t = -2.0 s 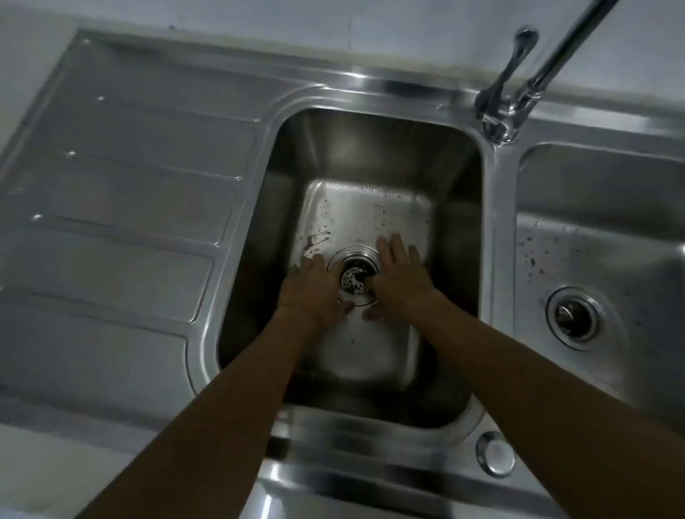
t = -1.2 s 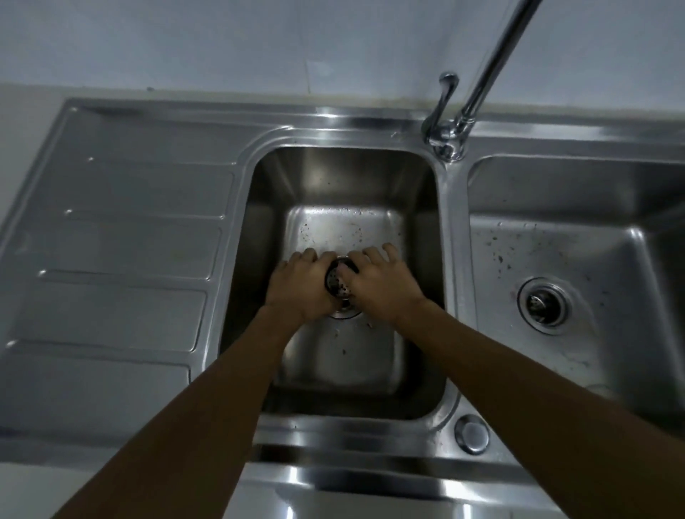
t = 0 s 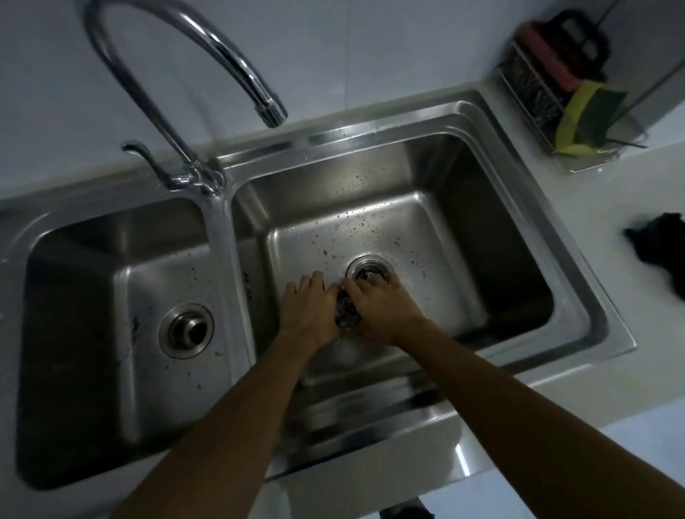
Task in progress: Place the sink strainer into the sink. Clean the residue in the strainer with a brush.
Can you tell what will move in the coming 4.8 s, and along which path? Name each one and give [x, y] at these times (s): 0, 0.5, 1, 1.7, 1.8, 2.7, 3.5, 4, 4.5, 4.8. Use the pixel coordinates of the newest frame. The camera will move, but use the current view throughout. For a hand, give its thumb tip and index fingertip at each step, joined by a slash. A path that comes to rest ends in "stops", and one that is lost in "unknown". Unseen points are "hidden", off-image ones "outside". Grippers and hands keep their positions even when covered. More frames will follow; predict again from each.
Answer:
perforated metal sink strainer: [370, 276] [370, 276] [370, 276] [386, 280] [394, 282] [408, 309] stops
thin red brush: [626, 143] [626, 143] [626, 143] [626, 143] [626, 143] [626, 143] [626, 143] [626, 143] [611, 146] [610, 138]
left hand: [350, 328]/[337, 288] [353, 327]/[331, 295] [389, 302]/[366, 264] [393, 288]/[380, 257] [400, 294]/[385, 260] [421, 319]/[399, 284] [580, 224]/[561, 153] [594, 220]/[577, 151] [592, 229]/[574, 163] [577, 227]/[550, 162]
right hand: [351, 319]/[347, 277] [347, 330]/[341, 291] [378, 304]/[371, 266] [393, 294]/[392, 265] [401, 300]/[400, 265] [414, 321]/[411, 280] [599, 175]/[610, 134] [632, 157]/[631, 127] [612, 153]/[620, 140] [615, 158]/[628, 131]

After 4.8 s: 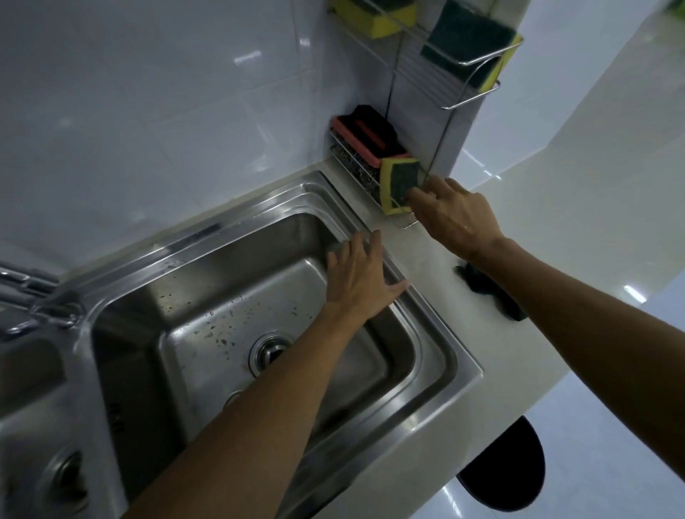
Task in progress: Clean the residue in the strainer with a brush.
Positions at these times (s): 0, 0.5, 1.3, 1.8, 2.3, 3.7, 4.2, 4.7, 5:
perforated metal sink strainer: [232, 400] [232, 400] [297, 368] [630, 439] [535, 452] [512, 456] [527, 459] [517, 467] [517, 466]
thin red brush: [408, 204] [273, 301] [347, 371] outside [567, 473] [545, 483] [542, 480] [529, 486] [533, 483]
left hand: [409, 280]/[375, 228] [290, 363]/[251, 319] [300, 395]/[292, 336] [621, 471]/[615, 396] [531, 477]/[524, 427] [513, 476]/[503, 437] [519, 471]/[521, 443] [515, 462]/[504, 451] [516, 460]/[505, 451]
right hand: [419, 218]/[417, 197] [289, 311]/[267, 291] [352, 368]/[343, 361] outside [570, 478]/[561, 470] [550, 487]/[544, 479] [542, 480]/[538, 473] [531, 487]/[526, 481] [534, 483]/[529, 478]

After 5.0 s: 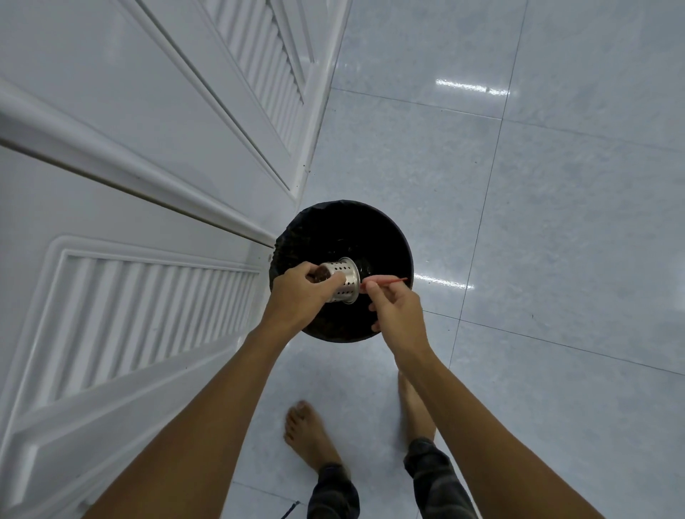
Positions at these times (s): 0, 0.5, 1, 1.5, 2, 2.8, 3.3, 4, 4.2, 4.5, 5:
perforated metal sink strainer: [339, 280] [327, 278] [322, 295] [263, 52] hidden outside outside outside outside hidden hidden
perforated metal sink strainer: outside outside outside outside outside outside outside hidden hidden [343, 236] [338, 284]
thin red brush: [370, 284] [382, 279] [384, 279] outside hidden hidden hidden hidden hidden [430, 282] [374, 291]
left hand: [338, 273]/[326, 272] [346, 294]/[314, 266] [344, 311]/[310, 279] [369, 126]/outside unknown
right hand: [375, 281]/[366, 280] [395, 274]/[386, 273] [390, 278]/[383, 272] unknown

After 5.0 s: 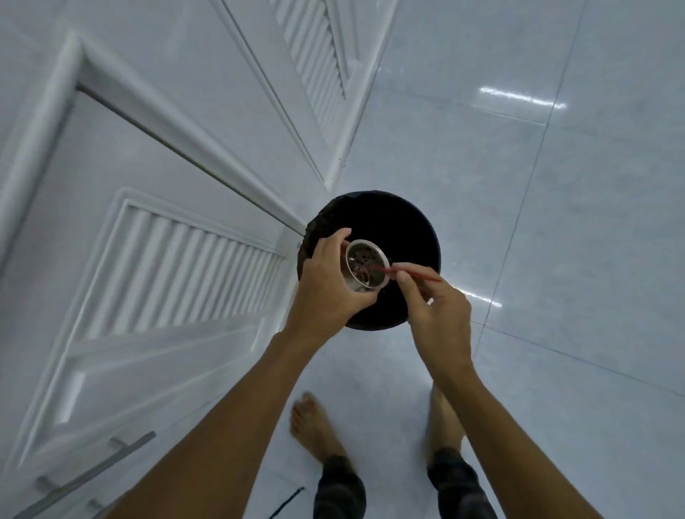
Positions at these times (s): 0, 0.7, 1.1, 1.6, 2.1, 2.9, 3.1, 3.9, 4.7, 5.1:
perforated metal sink strainer: [365, 265] [356, 265] [341, 273] [365, 261] [363, 260] [358, 265] [362, 270] hidden outside outside
thin red brush: [400, 273] [396, 273] [390, 280] [399, 274] [396, 270] [406, 267] [395, 270] hidden hidden outside
left hand: [385, 289]/[350, 231] [371, 289]/[353, 245] [358, 292]/[342, 248] [374, 275]/[359, 241] [373, 272]/[358, 240] [369, 262]/[351, 251] [372, 268]/[352, 258] unknown
right hand: [404, 275]/[394, 265] [405, 273]/[395, 269] [400, 279]/[390, 276] [408, 272]/[399, 267] [403, 271]/[396, 266] [416, 263]/[408, 261] [401, 269]/[392, 266] unknown

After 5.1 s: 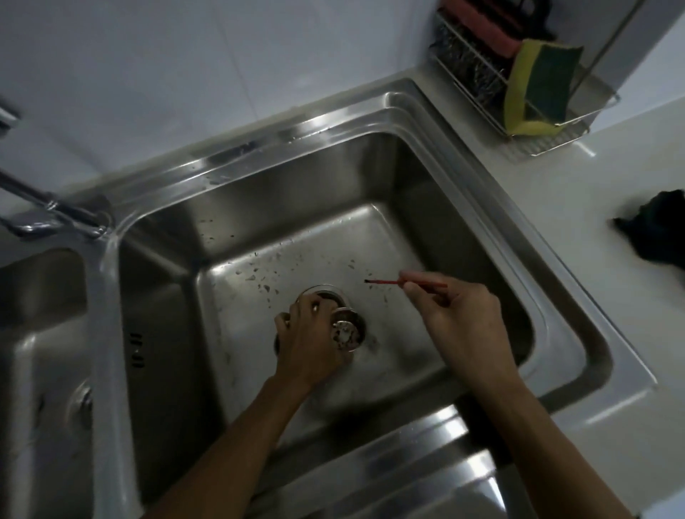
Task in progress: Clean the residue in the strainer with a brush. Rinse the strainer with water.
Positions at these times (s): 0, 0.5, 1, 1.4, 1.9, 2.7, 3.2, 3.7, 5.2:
perforated metal sink strainer: [280, 344] [280, 344] [280, 344] [280, 344] [280, 344] [280, 344] [287, 348] [302, 306] [321, 299]
thin red brush: [409, 282] [451, 218] [660, 54] [601, 118] hidden hidden hidden hidden hidden
chrome faucet lever: outside outside outside outside outside [0, 221] outside stops
left hand: [357, 347]/[338, 304] [427, 293]/[366, 234] [625, 179]/[529, 109] [600, 193]/[506, 131] [390, 215]/[299, 160] outside [192, 298]/[174, 261] [212, 313]/[194, 281] [213, 314]/[197, 284]
right hand: [407, 288]/[403, 269] [460, 243]/[455, 214] [684, 84]/[667, 57] [598, 116]/[589, 97] [407, 168]/[422, 104] [57, 222]/[62, 205] [284, 385]/[285, 311] [295, 326]/[303, 285] [314, 322]/[325, 276]

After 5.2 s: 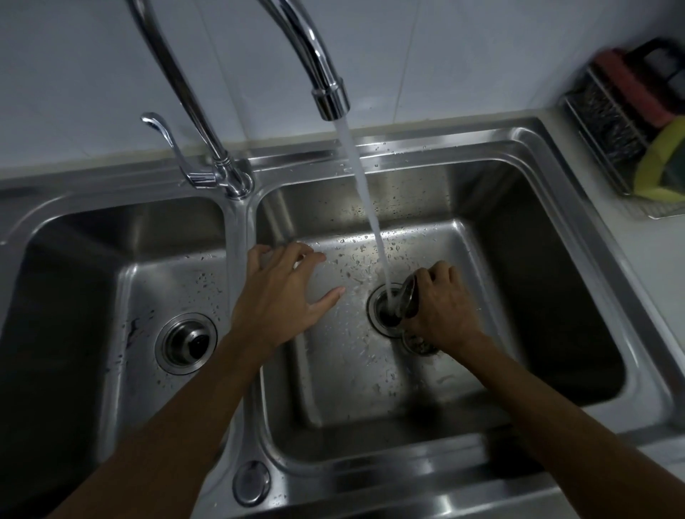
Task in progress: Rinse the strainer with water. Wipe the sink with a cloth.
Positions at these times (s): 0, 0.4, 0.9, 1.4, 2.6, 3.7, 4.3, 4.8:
perforated metal sink strainer: [410, 297] [336, 355] stops
perforated metal sink strainer: [420, 341] [420, 341] [420, 333] [390, 307] [408, 320] hidden hidden [466, 371]
chrome faucet lever: [172, 147] [172, 147] [172, 147] [172, 147] [172, 147] [166, 147] [176, 166] hidden
left hand: [341, 289]/[317, 258] [339, 289]/[317, 259] [339, 288]/[318, 259] [339, 288]/[318, 258] [341, 288]/[318, 258] [168, 144]/[146, 103] [203, 176]/[167, 131] [608, 306]/[567, 244]
right hand: [402, 317]/[418, 278] [347, 377]/[343, 333] [414, 360]/[418, 301] [378, 328]/[397, 291] [402, 346]/[413, 302] [235, 207]/[237, 179] [234, 196]/[222, 174] [631, 299]/[631, 250]

